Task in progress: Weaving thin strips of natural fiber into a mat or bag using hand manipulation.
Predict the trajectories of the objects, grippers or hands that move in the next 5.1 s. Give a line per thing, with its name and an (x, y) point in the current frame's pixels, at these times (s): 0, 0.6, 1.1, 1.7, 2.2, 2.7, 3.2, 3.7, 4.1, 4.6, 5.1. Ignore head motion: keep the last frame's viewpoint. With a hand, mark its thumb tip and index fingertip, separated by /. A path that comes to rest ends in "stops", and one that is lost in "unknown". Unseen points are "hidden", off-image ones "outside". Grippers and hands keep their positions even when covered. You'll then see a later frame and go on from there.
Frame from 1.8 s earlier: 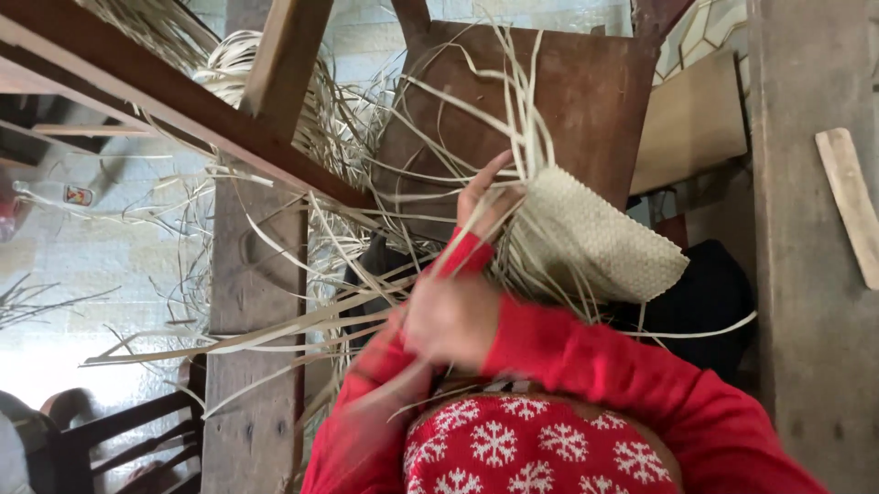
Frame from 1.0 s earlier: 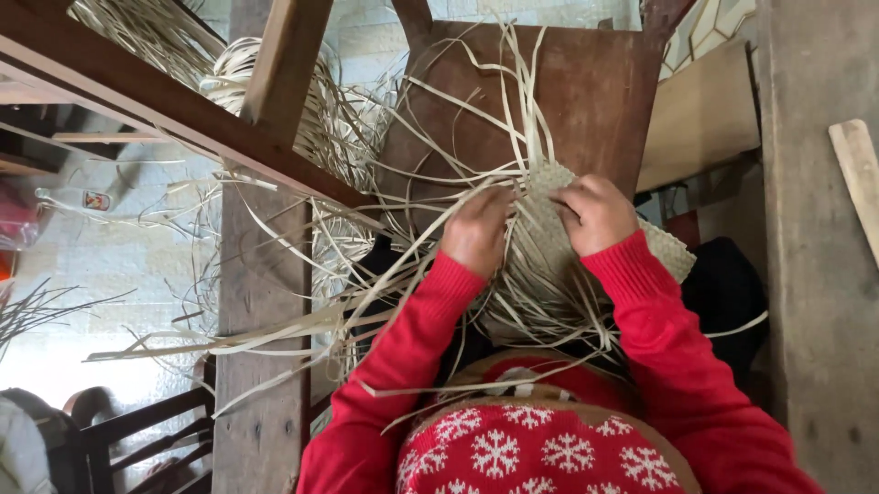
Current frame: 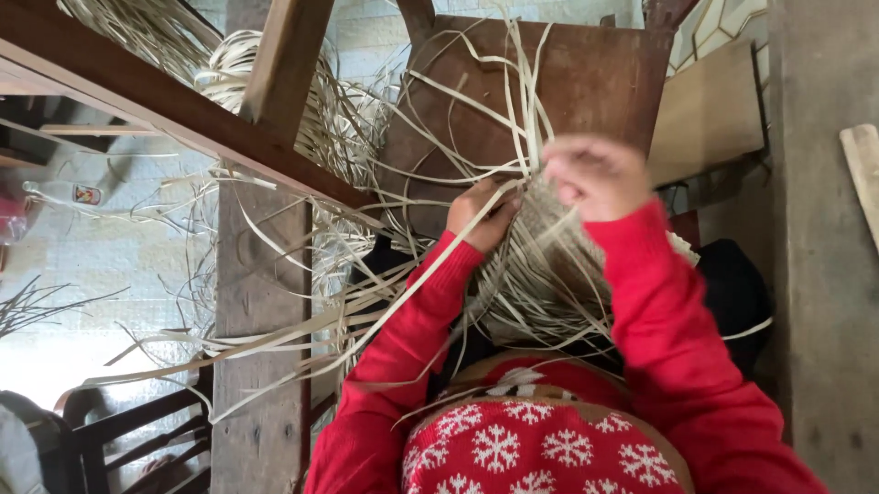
partly woven straw bag with loose fiber strips: (574, 247) (574, 252) (577, 253) (573, 249) (575, 253) (584, 252) (596, 238) (600, 242) (580, 249) stops
left hand: (519, 202)/(518, 196) (530, 206)/(529, 202) (528, 199)/(525, 197) (538, 208)/(530, 204) (538, 204)/(532, 199) (527, 202)/(526, 204) (534, 174)/(519, 178) (496, 90)/(475, 74) (503, 196)/(513, 191) (513, 202)/(517, 185) (525, 176)/(529, 176)
right hand: (549, 165)/(552, 148) (528, 166)/(544, 171) (551, 228)/(558, 226) (534, 200)/(547, 201) (525, 185)/(551, 182) (708, 206)/(657, 197) (566, 198)/(519, 243) (580, 251)/(589, 253) (566, 210)/(561, 199) (546, 195)/(541, 184) (539, 189)/(542, 180)

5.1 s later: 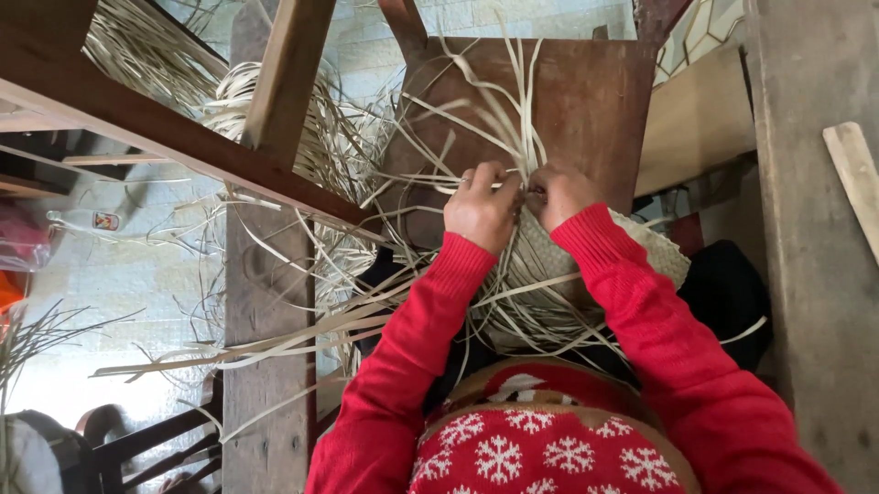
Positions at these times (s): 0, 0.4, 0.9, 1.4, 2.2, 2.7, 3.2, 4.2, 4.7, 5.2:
partly woven straw bag with loose fiber strips: (566, 254) (571, 256) (595, 245) (571, 250) (569, 259) (579, 250) (584, 248) (584, 249) (578, 252) (571, 253)
left hand: (511, 186)/(516, 186) (526, 215)/(540, 205) (546, 235)/(556, 216) (511, 200)/(510, 193) (502, 202)/(502, 199) (504, 203)/(505, 199) (507, 205)/(508, 200) (514, 207)/(514, 202) (517, 201)/(514, 198) (526, 199)/(514, 212)
right hand: (530, 198)/(533, 189) (523, 188)/(528, 182) (406, 385)/(410, 376) (552, 188)/(556, 147) (499, 180)/(507, 178) (512, 233)/(512, 229) (514, 228)/(518, 220) (521, 230)/(532, 222) (524, 223)/(534, 227) (528, 190)/(536, 174)

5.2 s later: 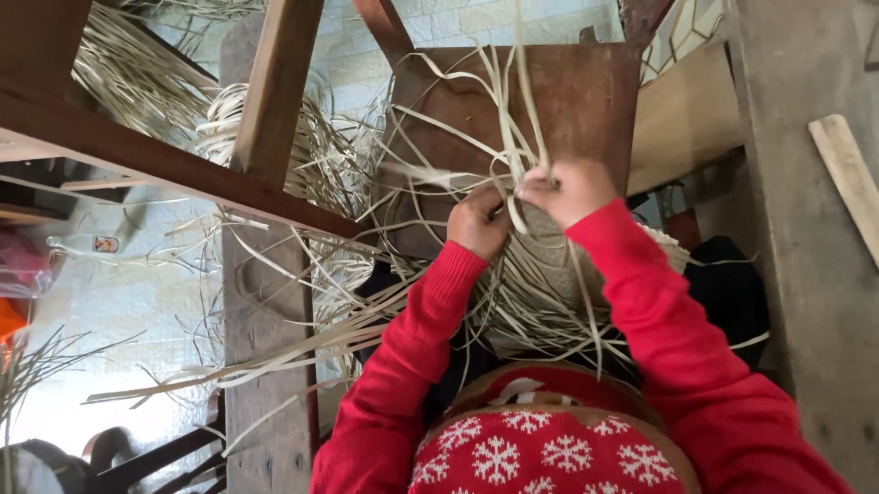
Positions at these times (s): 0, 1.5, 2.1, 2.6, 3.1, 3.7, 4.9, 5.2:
partly woven straw bag with loose fiber strips: (566, 257) (576, 238) (559, 257) (575, 259) (586, 249) (568, 264) stops
left hand: (519, 204)/(507, 217) (469, 110)/(461, 103) (492, 179)/(497, 181) (525, 215)/(532, 208) (527, 241)/(532, 234) (488, 209)/(488, 205) stops
right hand: (520, 195)/(527, 179) (515, 259)/(504, 263) (519, 190)/(514, 181) (492, 219)/(495, 206) (435, 305)/(427, 291) (535, 224)/(527, 210) (496, 205)/(487, 199) (501, 195)/(492, 193)

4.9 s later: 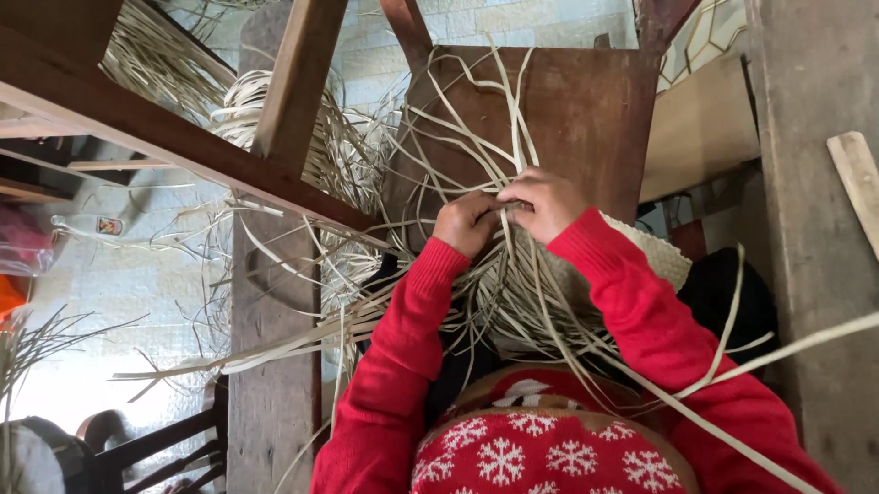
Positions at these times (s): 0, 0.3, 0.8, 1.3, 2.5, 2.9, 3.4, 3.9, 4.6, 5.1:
left hand: (500, 212)/(503, 210) (500, 210)/(503, 211) (502, 213)/(501, 202) (502, 218)/(506, 210) (519, 216)/(519, 211) (524, 215)/(525, 209) (519, 214)/(514, 210) (527, 212)/(529, 206) (521, 222)/(507, 219) (525, 215)/(527, 214)
right hand: (511, 206)/(502, 200) (516, 197)/(506, 195) (515, 195)/(509, 196) (518, 205)/(510, 200) (525, 186)/(520, 190) (534, 205)/(524, 207) (542, 204)/(531, 206) (552, 199)/(560, 163) (537, 228)/(550, 193) (550, 190)/(561, 155)

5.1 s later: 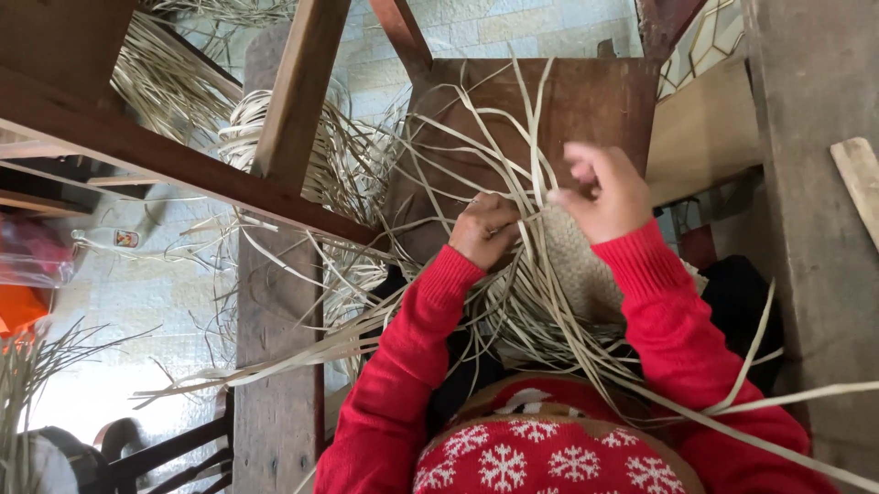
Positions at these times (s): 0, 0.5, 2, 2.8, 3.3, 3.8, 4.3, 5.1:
left hand: (522, 226)/(524, 225) (527, 218)/(526, 209) (539, 223)/(538, 212) (538, 214)/(531, 212) (538, 215)/(532, 212) (540, 217)/(529, 222) (538, 215)/(530, 216) (543, 218)/(539, 212)
right hand: (546, 202)/(556, 167) (533, 193)/(535, 173) (547, 216)/(546, 223) (540, 196)/(562, 201) (536, 255)/(547, 247) (546, 244)/(574, 260) (554, 196)/(566, 182) (550, 235)/(556, 230)

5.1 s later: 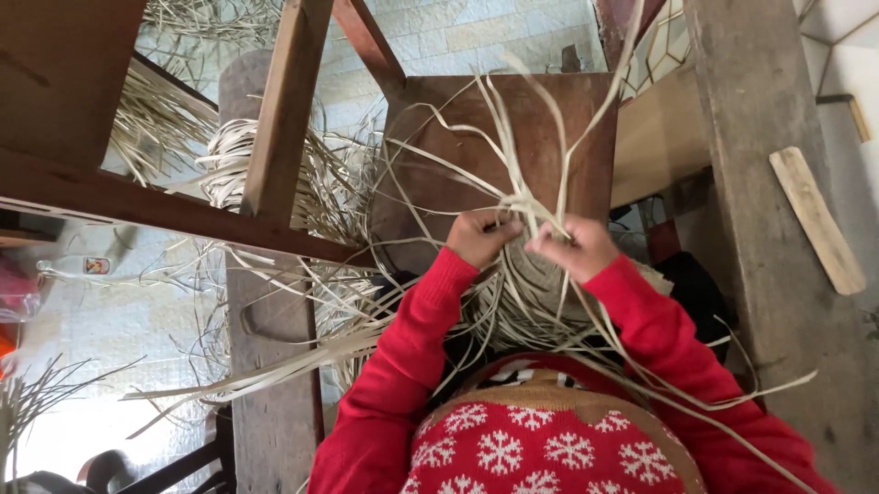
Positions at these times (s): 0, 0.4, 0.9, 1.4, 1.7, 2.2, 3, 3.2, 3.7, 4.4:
left hand: (523, 233)/(518, 227) (518, 222)/(510, 218) (408, 46)/(402, 55) (520, 224)/(512, 216) (518, 225)/(512, 214) (509, 219)/(498, 192) (457, 189)/(457, 180) (384, 186)/(303, 154) (497, 224)/(482, 223) (488, 232)/(490, 229)
right hand: (531, 252)/(536, 246) (793, 191)/(693, 190) (521, 295)/(513, 308) (526, 227)/(523, 217) (525, 221)/(516, 213) (515, 222)/(523, 219) (521, 226)/(517, 223) (520, 224)/(516, 221) (542, 209)/(543, 194) (536, 228)/(536, 218)

